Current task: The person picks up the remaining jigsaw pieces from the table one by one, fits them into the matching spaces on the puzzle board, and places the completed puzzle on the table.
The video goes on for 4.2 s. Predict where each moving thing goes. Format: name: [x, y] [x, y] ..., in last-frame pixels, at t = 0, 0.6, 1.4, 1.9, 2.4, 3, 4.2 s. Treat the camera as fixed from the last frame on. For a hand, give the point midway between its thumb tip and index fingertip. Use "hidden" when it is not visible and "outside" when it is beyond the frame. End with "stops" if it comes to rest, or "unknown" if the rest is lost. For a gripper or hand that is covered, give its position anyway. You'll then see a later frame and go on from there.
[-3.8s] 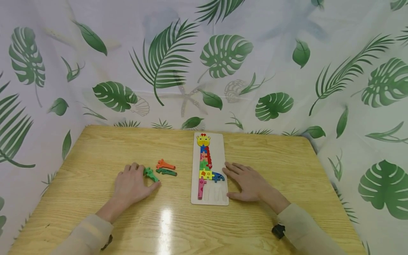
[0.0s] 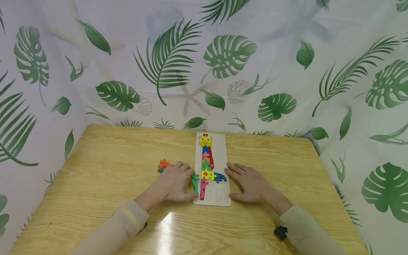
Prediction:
light green puzzle leg piece: [195, 183] [200, 184] [205, 186] [208, 186] stops
left hand: [204, 178] [208, 180] [213, 182] [214, 182] stops

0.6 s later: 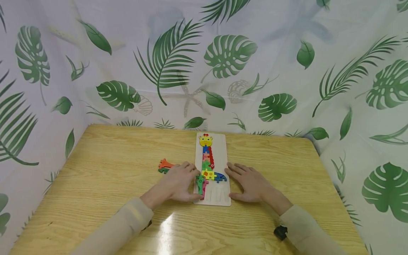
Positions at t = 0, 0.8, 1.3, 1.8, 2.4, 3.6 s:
light green puzzle leg piece: [200, 184] [206, 186] [208, 186] stops
left hand: [208, 180] [213, 182] [215, 182] stops

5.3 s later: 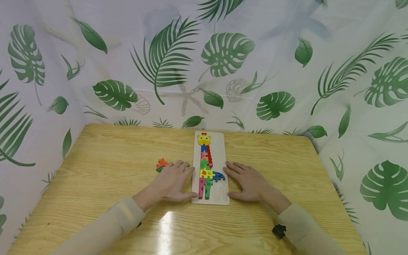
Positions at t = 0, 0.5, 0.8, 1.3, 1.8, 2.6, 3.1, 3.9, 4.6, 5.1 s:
left hand: [203, 176] [198, 168] [194, 165] [184, 160] [178, 163] stops

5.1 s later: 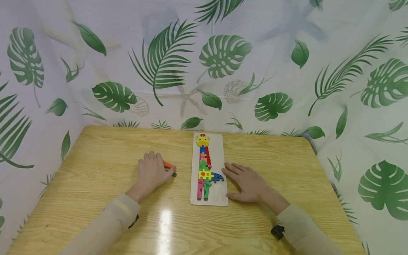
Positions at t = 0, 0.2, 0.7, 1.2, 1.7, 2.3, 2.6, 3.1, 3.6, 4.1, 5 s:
orange puzzle leg piece: [167, 165] [167, 164] [169, 164] [172, 166] [178, 169] [182, 173] [184, 174] [189, 177] [192, 180] [196, 183] [203, 185]
left hand: [176, 163] [176, 163] [178, 162] [182, 165] [187, 167] [191, 169] [194, 170] [198, 172] [202, 175] [205, 177] [211, 180]

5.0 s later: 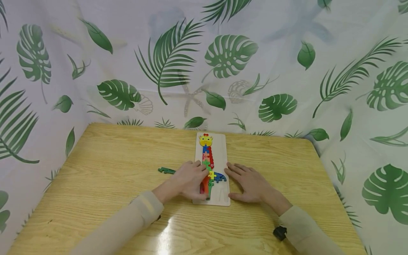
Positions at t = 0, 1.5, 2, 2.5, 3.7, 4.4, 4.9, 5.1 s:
orange puzzle leg piece: [206, 184] [217, 186] stops
left hand: [214, 180] [225, 182] stops

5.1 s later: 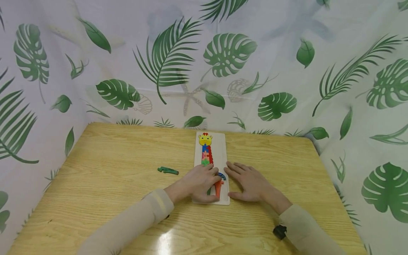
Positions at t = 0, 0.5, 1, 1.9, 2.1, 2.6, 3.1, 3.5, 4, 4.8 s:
left hand: [225, 183] [221, 180] [213, 178] [196, 175] [191, 172] [181, 166] [176, 166] [173, 168] stops

